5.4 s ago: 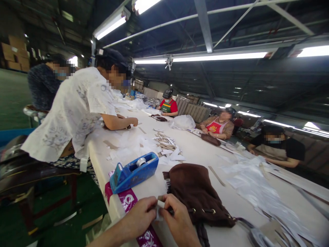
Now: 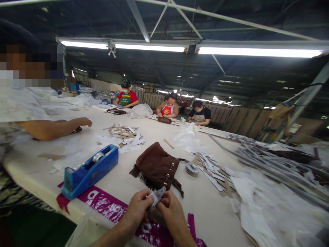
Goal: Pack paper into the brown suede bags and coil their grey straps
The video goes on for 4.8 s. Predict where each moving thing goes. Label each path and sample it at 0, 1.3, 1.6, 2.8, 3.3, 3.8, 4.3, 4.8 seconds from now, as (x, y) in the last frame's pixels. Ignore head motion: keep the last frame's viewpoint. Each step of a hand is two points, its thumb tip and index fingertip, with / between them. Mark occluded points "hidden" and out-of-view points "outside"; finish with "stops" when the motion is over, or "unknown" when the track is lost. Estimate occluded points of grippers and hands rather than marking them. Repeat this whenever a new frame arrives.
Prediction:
brown suede fringed bag: (157, 167) (157, 167) (157, 167) (153, 165) (154, 161) (170, 148) (160, 161) (160, 160)
coiled grey strap: (156, 199) (157, 205) (156, 204) hidden (154, 173) (142, 159) (129, 145) (129, 145)
coiled grey strap: (192, 169) (192, 169) (192, 169) (192, 169) (194, 163) (193, 170) (191, 179) (191, 179)
left hand: (157, 195)/(154, 201) (147, 194)/(147, 195) (150, 196)/(147, 189) (167, 184)/(167, 171) (163, 153)/(167, 153) (170, 161)/(172, 160) (161, 176)/(161, 180) (156, 185)/(156, 180)
right hand: (156, 201)/(158, 199) (159, 201)/(154, 207) (158, 201)/(154, 206) (181, 194)/(177, 198) (176, 161)/(174, 164) (171, 149)/(169, 150) (161, 187)/(157, 184) (164, 171)/(155, 164)

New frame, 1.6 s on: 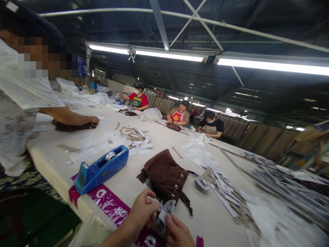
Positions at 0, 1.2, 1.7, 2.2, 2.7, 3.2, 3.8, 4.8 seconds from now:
brown suede fringed bag: (164, 176) (160, 171) (162, 167) (179, 155) (168, 168) (168, 166) (168, 170) (166, 170)
coiled grey strap: (163, 216) hidden (164, 181) (153, 164) (142, 148) stops
coiled grey strap: (202, 185) (202, 185) (207, 178) (206, 186) (203, 195) stops
left hand: (159, 206)/(155, 198) (176, 196)/(176, 181) (174, 162)/(178, 163) (180, 171)/(183, 170) (170, 185)/(169, 189) (164, 195)/(164, 189) (161, 189)/(161, 187) (163, 189)/(168, 194)
right hand: (168, 214)/(161, 218) (190, 210)/(185, 213) (187, 172)/(184, 175) (184, 159)/(181, 159) (169, 198)/(165, 193) (173, 181)/(164, 172) (172, 190)/(167, 187) (173, 189)/(168, 189)

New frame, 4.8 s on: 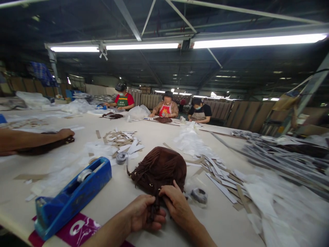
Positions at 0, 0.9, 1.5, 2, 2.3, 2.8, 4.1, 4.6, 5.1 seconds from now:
brown suede fringed bag: (159, 172) (161, 171) (159, 170) (159, 172) (159, 173) (155, 173) (155, 173) stops
left hand: (155, 199)/(161, 204) (155, 199)/(160, 201) (154, 201)/(159, 204) (160, 199)/(161, 205) (159, 202)/(160, 207) (162, 206)/(162, 210) (161, 204)/(160, 208) (162, 206)/(159, 211) (164, 216)/(159, 219)
right hand: (165, 196)/(160, 198) (163, 192)/(156, 193) (161, 179)/(157, 182) (168, 204)/(162, 195) (169, 201)/(164, 196) (156, 193)/(160, 197) (155, 186)/(154, 189) (163, 197)/(156, 187) (164, 194)/(159, 182)

